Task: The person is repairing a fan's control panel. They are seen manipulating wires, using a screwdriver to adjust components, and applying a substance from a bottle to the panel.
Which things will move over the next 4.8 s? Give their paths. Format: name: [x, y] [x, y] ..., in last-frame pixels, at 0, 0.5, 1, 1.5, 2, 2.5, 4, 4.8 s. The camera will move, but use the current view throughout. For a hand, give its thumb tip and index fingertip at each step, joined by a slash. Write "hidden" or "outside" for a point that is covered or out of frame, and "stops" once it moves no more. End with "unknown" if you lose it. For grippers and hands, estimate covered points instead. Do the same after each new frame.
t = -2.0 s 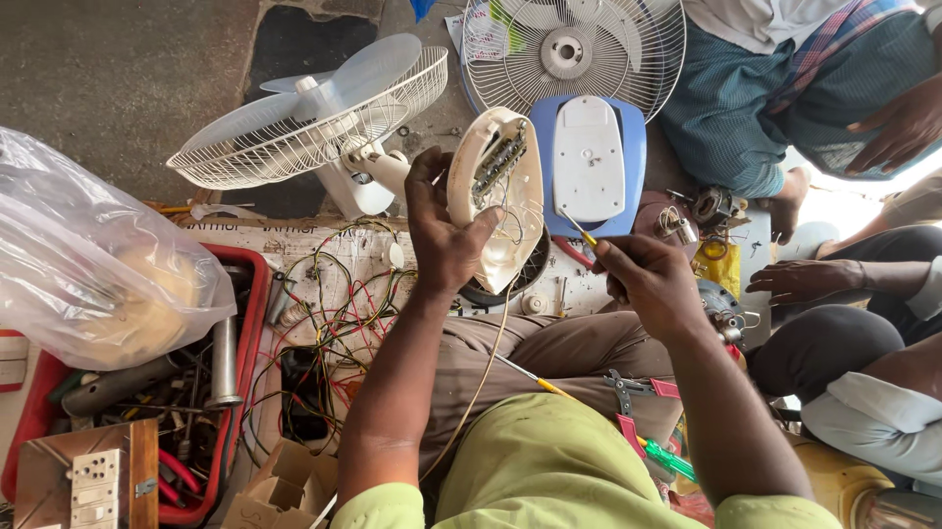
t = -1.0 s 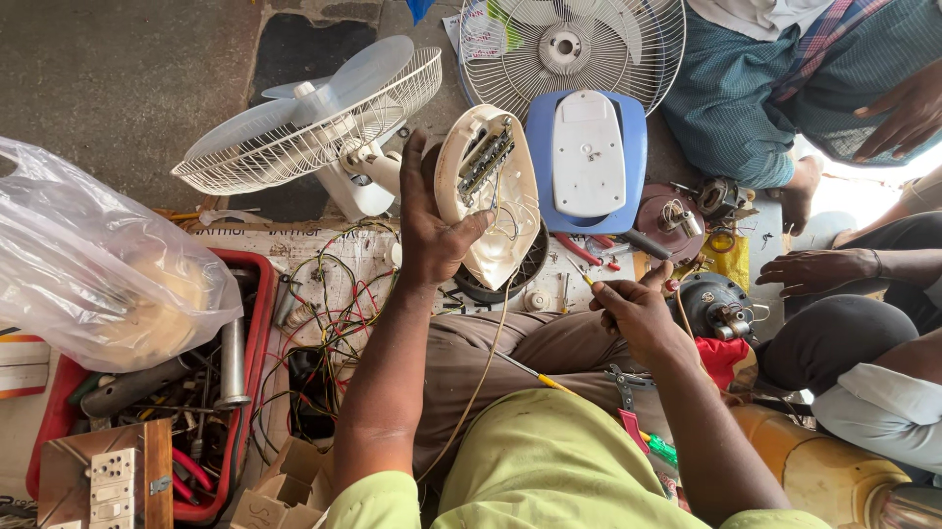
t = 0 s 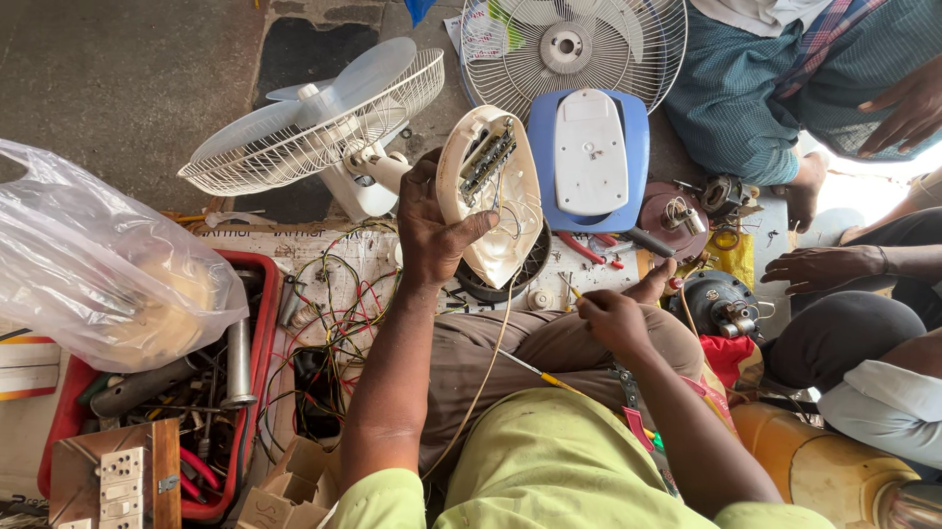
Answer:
white wall fan with open control base: [389, 170] [381, 167] [382, 168] [382, 166] [384, 167] [385, 167] [433, 185] [425, 169]
small yellow-handled screwdriver: [577, 294] [552, 278] stops
left hand: [492, 217]/[448, 161] [461, 209]/[426, 166] [445, 192]/[425, 174] [443, 192]/[418, 170] [446, 192]/[420, 170] [448, 192]/[424, 171] [339, 431]/[324, 434] [386, 289]/[386, 289]
right hand: [579, 302]/[578, 303] [542, 86]/[516, 109] [471, 86]/[463, 126] [472, 90]/[461, 128] [472, 90]/[463, 125] [475, 86]/[457, 114] [523, 122]/[508, 119] [680, 244]/[680, 244]

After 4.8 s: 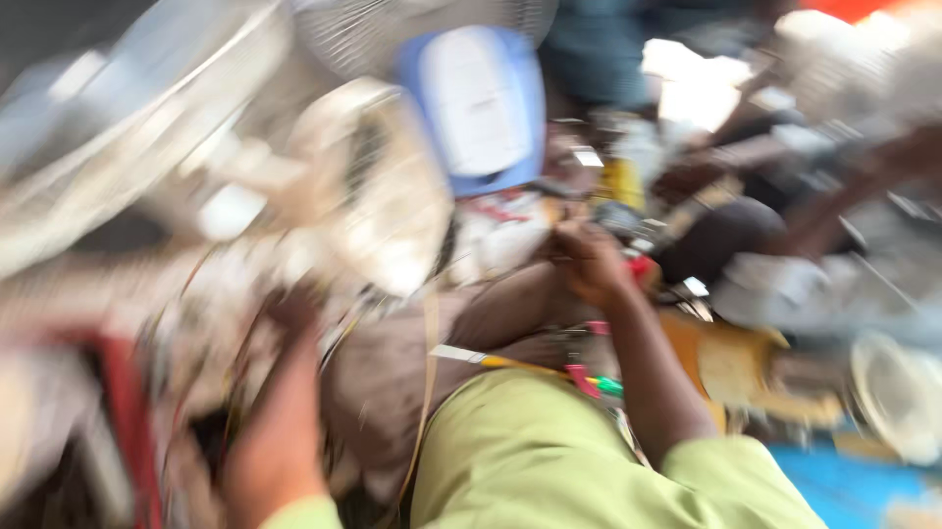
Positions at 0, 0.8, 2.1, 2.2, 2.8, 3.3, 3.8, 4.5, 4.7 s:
white wall fan with open control base: [258, 165] [258, 165] [258, 165] [258, 165] [258, 165] [218, 173] [221, 165] stops
left hand: [246, 305]/[247, 305] outside outside outside outside [266, 195]/[263, 170] [287, 183]/[275, 168] [279, 179]/[286, 173] [275, 181]/[283, 175]
right hand: [562, 228]/[562, 227] [540, 205]/[532, 213] [500, 199]/[496, 208] [496, 200]/[492, 210] [519, 156]/[515, 178] [316, 41]/[320, 95] [319, 55]/[320, 87] [329, 62]/[324, 91] [329, 61]/[324, 90]

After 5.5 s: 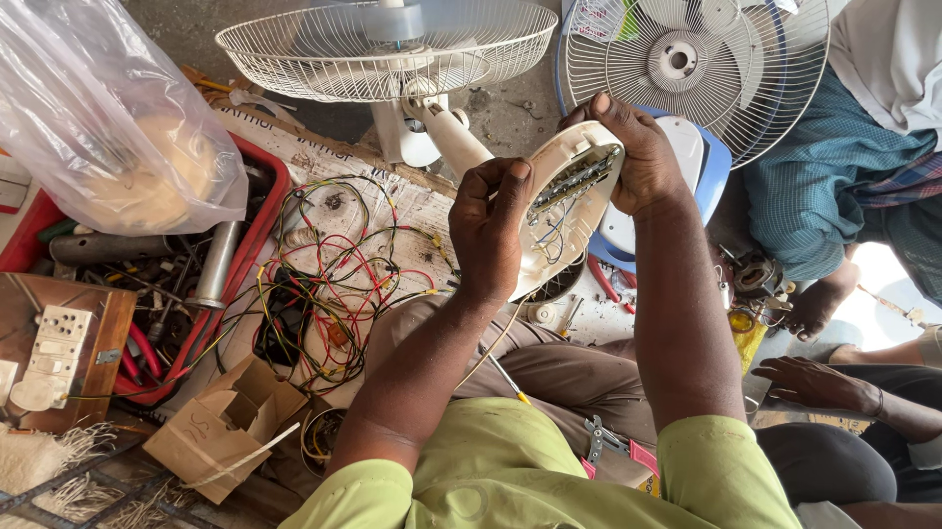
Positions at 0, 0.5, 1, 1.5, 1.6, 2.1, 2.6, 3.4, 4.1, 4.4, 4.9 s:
right hand: [604, 100]/[583, 122] [606, 101]/[581, 123] [606, 101]/[585, 119] [607, 100]/[586, 120] [607, 100]/[587, 119] [605, 101]/[584, 120] [606, 100]/[585, 121] [606, 100]/[582, 121] [605, 98]/[582, 121] [595, 107]/[571, 131] [589, 113]/[558, 132]

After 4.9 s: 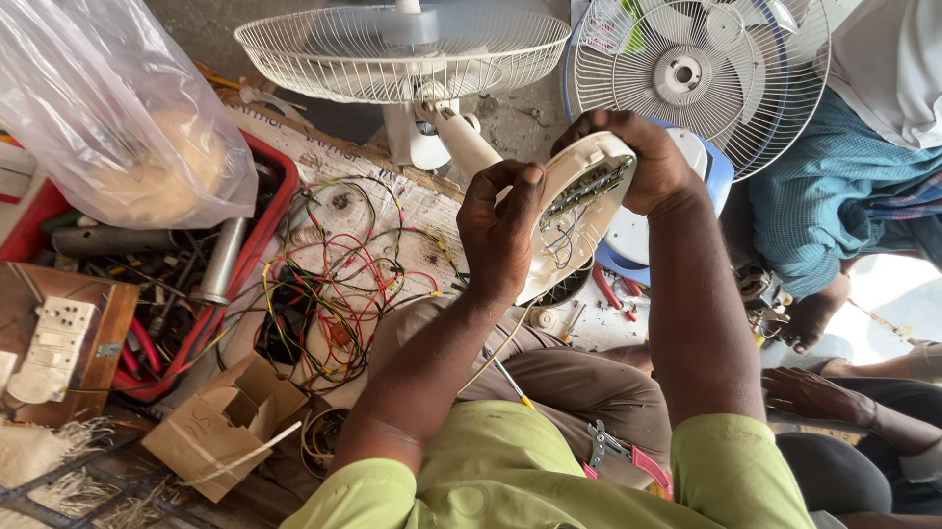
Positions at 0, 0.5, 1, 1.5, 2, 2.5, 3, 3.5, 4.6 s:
left hand: [528, 178]/[528, 171] [528, 176]/[531, 173] [526, 175]/[531, 185] [529, 177]/[522, 166] [528, 175]/[527, 167] [526, 170]/[535, 169] [533, 177]/[508, 155] [531, 174]/[526, 165] [529, 172]/[531, 170]

